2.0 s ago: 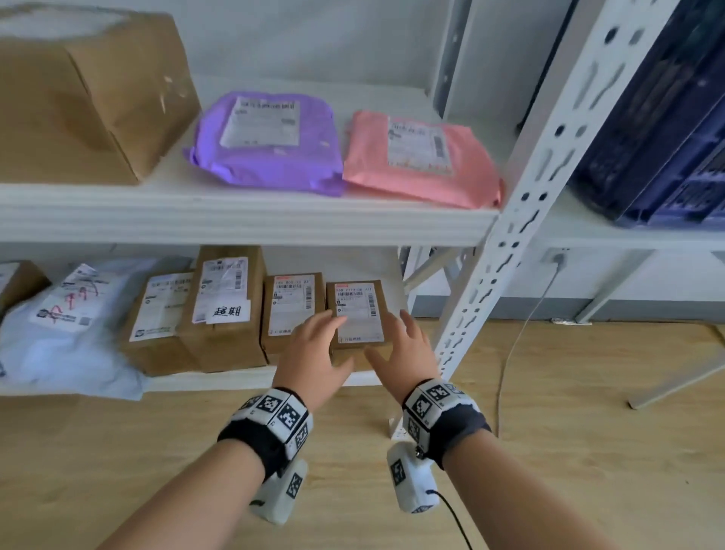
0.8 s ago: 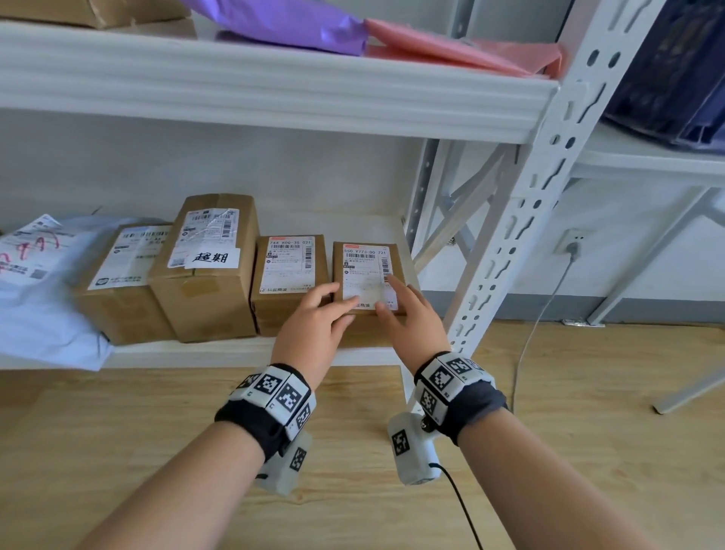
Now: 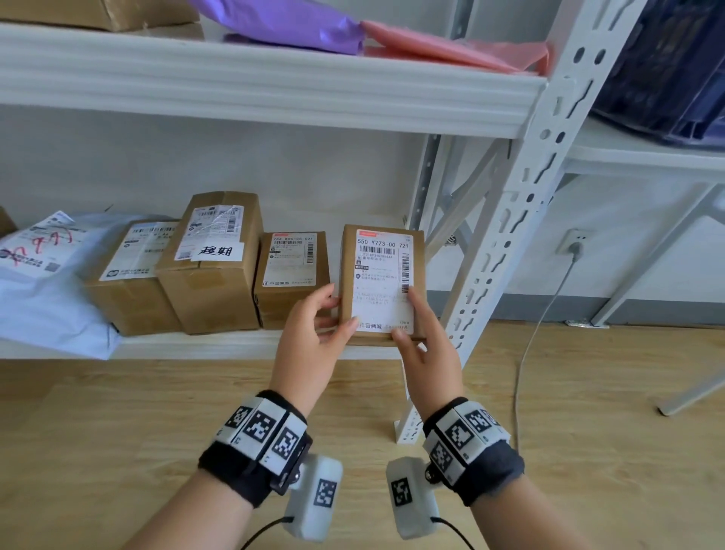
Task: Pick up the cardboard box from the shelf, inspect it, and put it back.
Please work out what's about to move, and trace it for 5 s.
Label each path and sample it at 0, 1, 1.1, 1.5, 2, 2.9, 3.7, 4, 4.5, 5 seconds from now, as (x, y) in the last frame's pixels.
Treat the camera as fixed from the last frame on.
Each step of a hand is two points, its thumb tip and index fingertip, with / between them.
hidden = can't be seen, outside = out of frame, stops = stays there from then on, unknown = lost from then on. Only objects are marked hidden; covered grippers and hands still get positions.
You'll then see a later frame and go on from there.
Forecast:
small cardboard box with shipping label: (382, 282) (364, 326) (363, 329) (361, 330) (364, 326) (363, 300) (375, 316) (354, 324) (352, 327) (378, 318)
left hand: (355, 319)/(338, 283) (336, 360)/(328, 316) (334, 362)/(327, 318) (334, 361)/(327, 320) (337, 356)/(325, 315) (331, 304)/(313, 268) (362, 325)/(338, 276) (310, 309)/(320, 296) (302, 315)/(317, 312) (347, 364)/(327, 314)
right hand: (392, 331)/(410, 289) (386, 387)/(399, 329) (383, 389)/(397, 333) (379, 385)/(395, 334) (389, 381)/(392, 333) (429, 326)/(410, 306) (389, 352)/(417, 312) (414, 344)/(414, 317) (407, 349)/(386, 333) (424, 333)/(419, 301)

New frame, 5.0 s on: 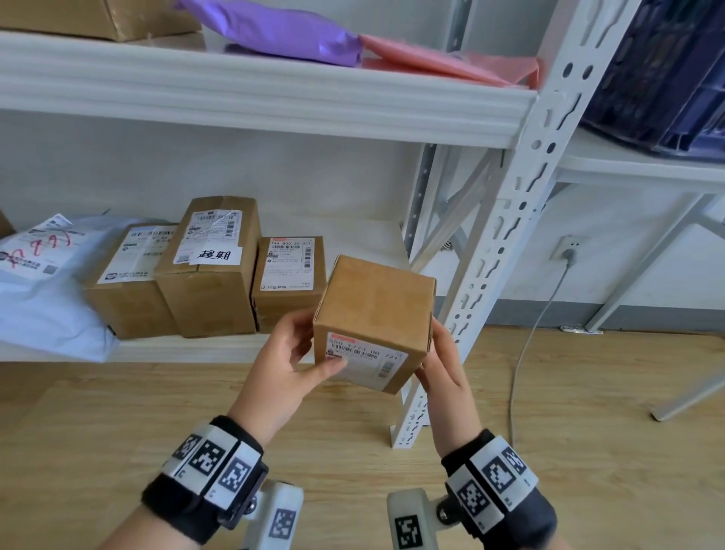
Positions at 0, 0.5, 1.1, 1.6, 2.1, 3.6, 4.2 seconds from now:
small cardboard box with shipping label: (374, 322) (369, 327) (387, 301) (393, 285) (389, 283) (383, 290) (383, 290)
left hand: (343, 367)/(324, 318) (339, 376)/(321, 335) (357, 291)/(358, 270) (383, 308)/(359, 254) (381, 294)/(372, 263) (340, 284)/(330, 243) (287, 292)/(260, 236)
right hand: (419, 337)/(414, 306) (421, 343)/(421, 306) (405, 350)/(434, 295) (419, 295)/(430, 271) (414, 294)/(415, 271) (378, 273)/(387, 244) (295, 292)/(306, 253)

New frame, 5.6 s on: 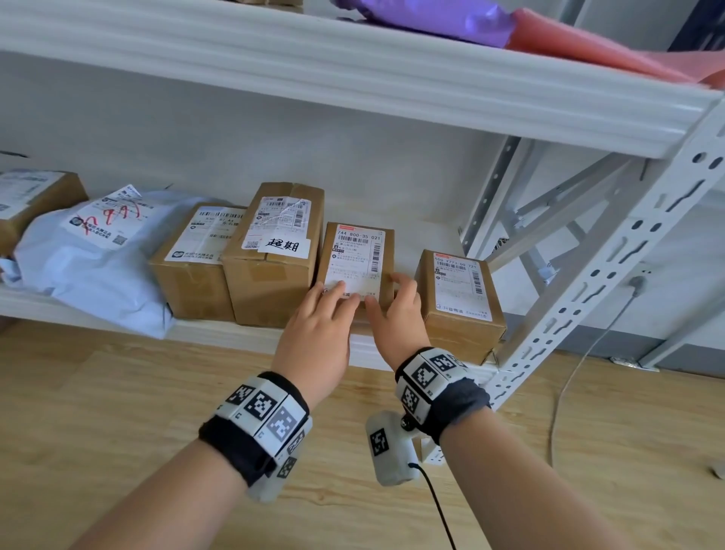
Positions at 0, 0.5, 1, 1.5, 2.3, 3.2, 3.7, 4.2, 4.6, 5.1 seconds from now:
small cardboard box with keep-dry sticker: (356, 268) (356, 269) (358, 272) (373, 267) (379, 290) (373, 311) (371, 314) (377, 315) (389, 309) (393, 287)
left hand: (333, 336)/(353, 296) (337, 341)/(353, 310) (340, 316)/(329, 275) (340, 306)/(329, 256) (340, 330)/(333, 283) (341, 370)/(332, 301) (340, 372)/(329, 311) (341, 369)/(327, 302) (348, 346)/(331, 295) (315, 281)/(342, 259)
right hand: (369, 294)/(390, 273) (364, 304)/(398, 263) (369, 309)/(402, 270) (388, 319)/(430, 271) (386, 343)/(433, 290) (392, 367)/(431, 307) (394, 377)/(433, 327) (396, 376)/(431, 323) (412, 337)/(428, 316) (479, 282)/(423, 266)

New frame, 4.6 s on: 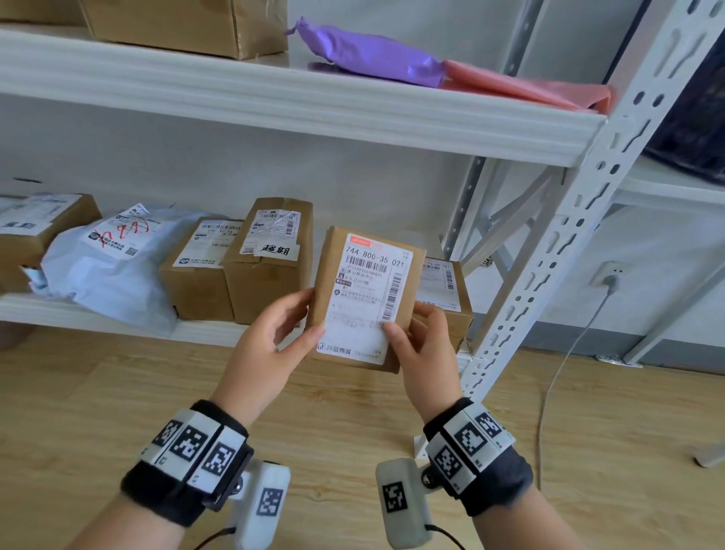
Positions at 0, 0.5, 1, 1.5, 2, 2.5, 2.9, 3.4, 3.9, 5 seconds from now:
small cardboard box with keep-dry sticker: (365, 298) (365, 277) (369, 300) (377, 296) (370, 321) (369, 323) (382, 298) (359, 288) (351, 290) (368, 309)
left hand: (328, 327)/(315, 288) (298, 271)/(321, 255) (311, 296)/(324, 271) (339, 326)/(344, 285) (339, 316)/(320, 267) (333, 321)/(316, 273) (333, 322)/(306, 283) (343, 316)/(338, 278) (306, 306)/(316, 279) (296, 294)/(301, 261)
right hand: (384, 321)/(399, 305) (429, 268)/(391, 260) (429, 289)/(392, 286) (422, 295)/(414, 286) (448, 292)/(411, 286) (447, 294)/(410, 289) (432, 289)/(425, 288) (374, 318)/(404, 289) (382, 330)/(379, 307) (420, 319)/(422, 317)

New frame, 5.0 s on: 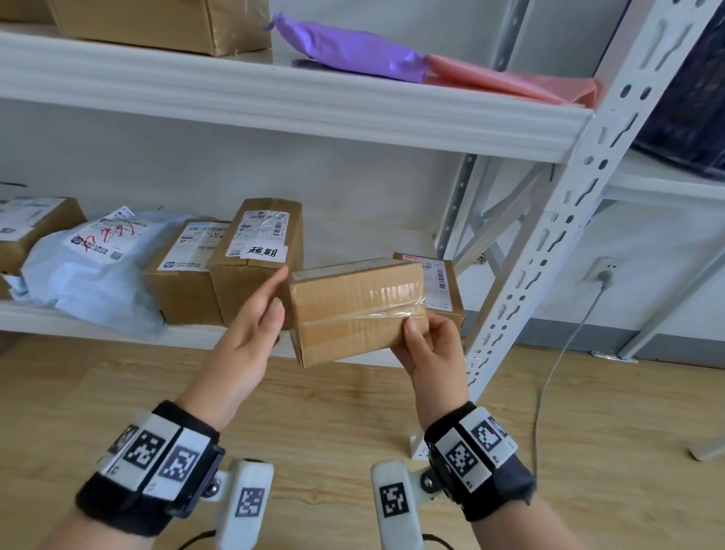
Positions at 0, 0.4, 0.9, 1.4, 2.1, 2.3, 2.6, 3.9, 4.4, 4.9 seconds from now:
small cardboard box with keep-dry sticker: (356, 311) (345, 315) (357, 318) (339, 317) (343, 272) (347, 262) (345, 264) (343, 281) stops
left hand: (279, 297)/(286, 263) (281, 302)/(279, 260) (291, 317)/(278, 267) (303, 345)/(281, 295) (331, 323)/(300, 290) (331, 315)/(317, 283) (331, 319)/(331, 282) (346, 335)/(335, 284) (335, 328)/(333, 279) (330, 334)/(332, 285)
right hand: (409, 320)/(412, 317) (389, 332)/(405, 325) (414, 327)/(411, 321) (399, 324)/(408, 289) (376, 325)/(367, 284) (386, 316)/(372, 278) (372, 311)/(364, 275) (354, 329)/(362, 282) stops

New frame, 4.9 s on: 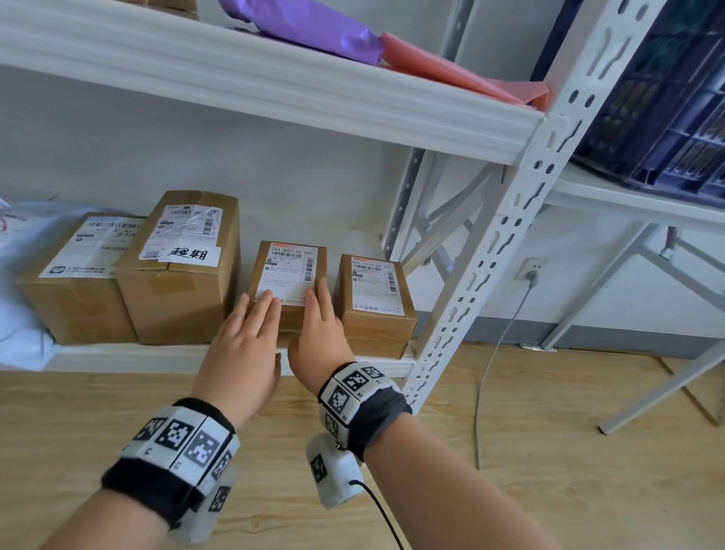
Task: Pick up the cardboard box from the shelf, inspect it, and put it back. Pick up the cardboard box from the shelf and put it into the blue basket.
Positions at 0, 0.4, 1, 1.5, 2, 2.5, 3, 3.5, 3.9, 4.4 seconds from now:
tall cardboard box with handwritten note: (180, 264) (180, 264) (180, 264) (180, 264) (180, 264) (180, 264) (173, 251) (171, 243) (156, 229) (128, 201)
left hand: (273, 347)/(275, 292) (272, 341)/(268, 283) (242, 342)/(232, 267) (211, 344)/(191, 261) (192, 305)/(131, 213) (189, 281)/(168, 207) (186, 273)/(178, 219) (175, 298)/(168, 236) (155, 296)/(141, 236) (117, 292)/(63, 196)
right hand: (298, 342)/(309, 287) (293, 342)/(308, 285) (266, 318)/(280, 252) (254, 314)/(272, 243) (271, 285)/(302, 210) (180, 296)/(217, 222) (172, 293)/(217, 241) (160, 302)/(209, 258) (197, 294)/(195, 242) (142, 250)/(206, 220)

